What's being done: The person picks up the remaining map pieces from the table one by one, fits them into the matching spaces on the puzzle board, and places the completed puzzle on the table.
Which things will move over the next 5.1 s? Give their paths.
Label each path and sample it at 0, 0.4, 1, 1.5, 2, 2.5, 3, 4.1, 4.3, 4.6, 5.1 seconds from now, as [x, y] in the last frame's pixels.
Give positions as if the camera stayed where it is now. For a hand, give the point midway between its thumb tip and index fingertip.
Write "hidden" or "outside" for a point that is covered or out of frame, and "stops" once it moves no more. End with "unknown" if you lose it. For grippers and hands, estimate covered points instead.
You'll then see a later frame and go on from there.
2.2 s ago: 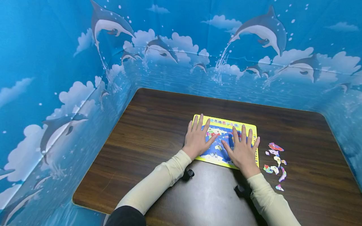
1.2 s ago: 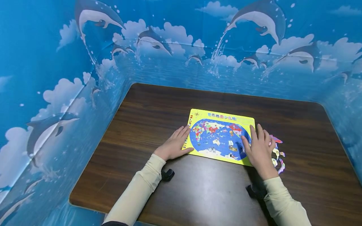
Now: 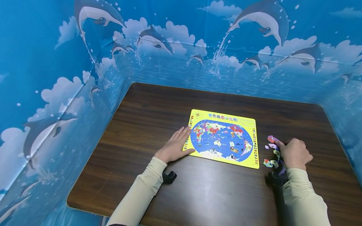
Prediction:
large red map piece: [271, 139] [272, 139] [274, 139] [274, 135] [248, 130] [237, 130] stops
right hand: [276, 146] [275, 143] [275, 142] [276, 137] [250, 132] [239, 131] [235, 130] [236, 129] [243, 128] [275, 137] [276, 146]

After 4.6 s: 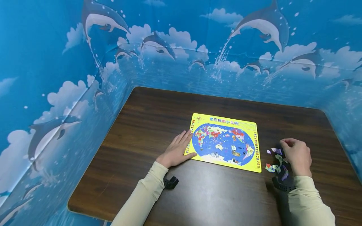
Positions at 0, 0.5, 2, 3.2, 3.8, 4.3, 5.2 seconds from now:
pink and white map piece: [277, 151] [275, 150] [253, 143] [241, 137] stops
right hand: [277, 141] [277, 150] [254, 142] [241, 137] [237, 138] [255, 137] [285, 159]

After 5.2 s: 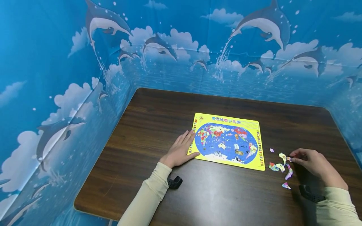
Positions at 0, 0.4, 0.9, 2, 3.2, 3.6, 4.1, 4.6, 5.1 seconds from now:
small multicolored map piece: [289, 159] [290, 159] [289, 159] [271, 149] [250, 142] [250, 142] [250, 143] stops
right hand: [289, 158] [289, 158] [286, 159] [268, 149] [246, 143] [246, 143] [247, 144] stops

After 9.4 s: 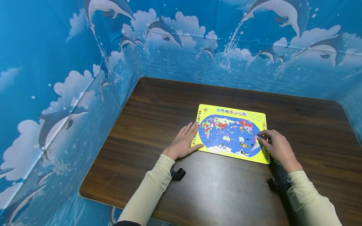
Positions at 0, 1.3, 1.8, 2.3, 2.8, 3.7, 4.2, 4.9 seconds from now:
tiny lilac map piece: hidden [278, 144] [277, 144] [269, 134] [240, 122] [238, 122] [241, 121] [241, 121]
right hand: [255, 139] [281, 145] [274, 146] [266, 135] [238, 122] [235, 122] [270, 121] [283, 151]

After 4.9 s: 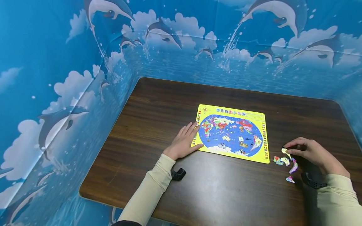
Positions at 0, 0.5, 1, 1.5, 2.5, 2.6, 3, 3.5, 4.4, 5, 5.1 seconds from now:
pale yellow tapered map piece: [285, 151] [283, 147] [283, 149] [285, 148] [261, 139] [261, 139] [259, 140] stops
right hand: [283, 150] [279, 146] [278, 148] [280, 146] [260, 136] [260, 137] [257, 140] [256, 139] [255, 149] [283, 138] [291, 142]

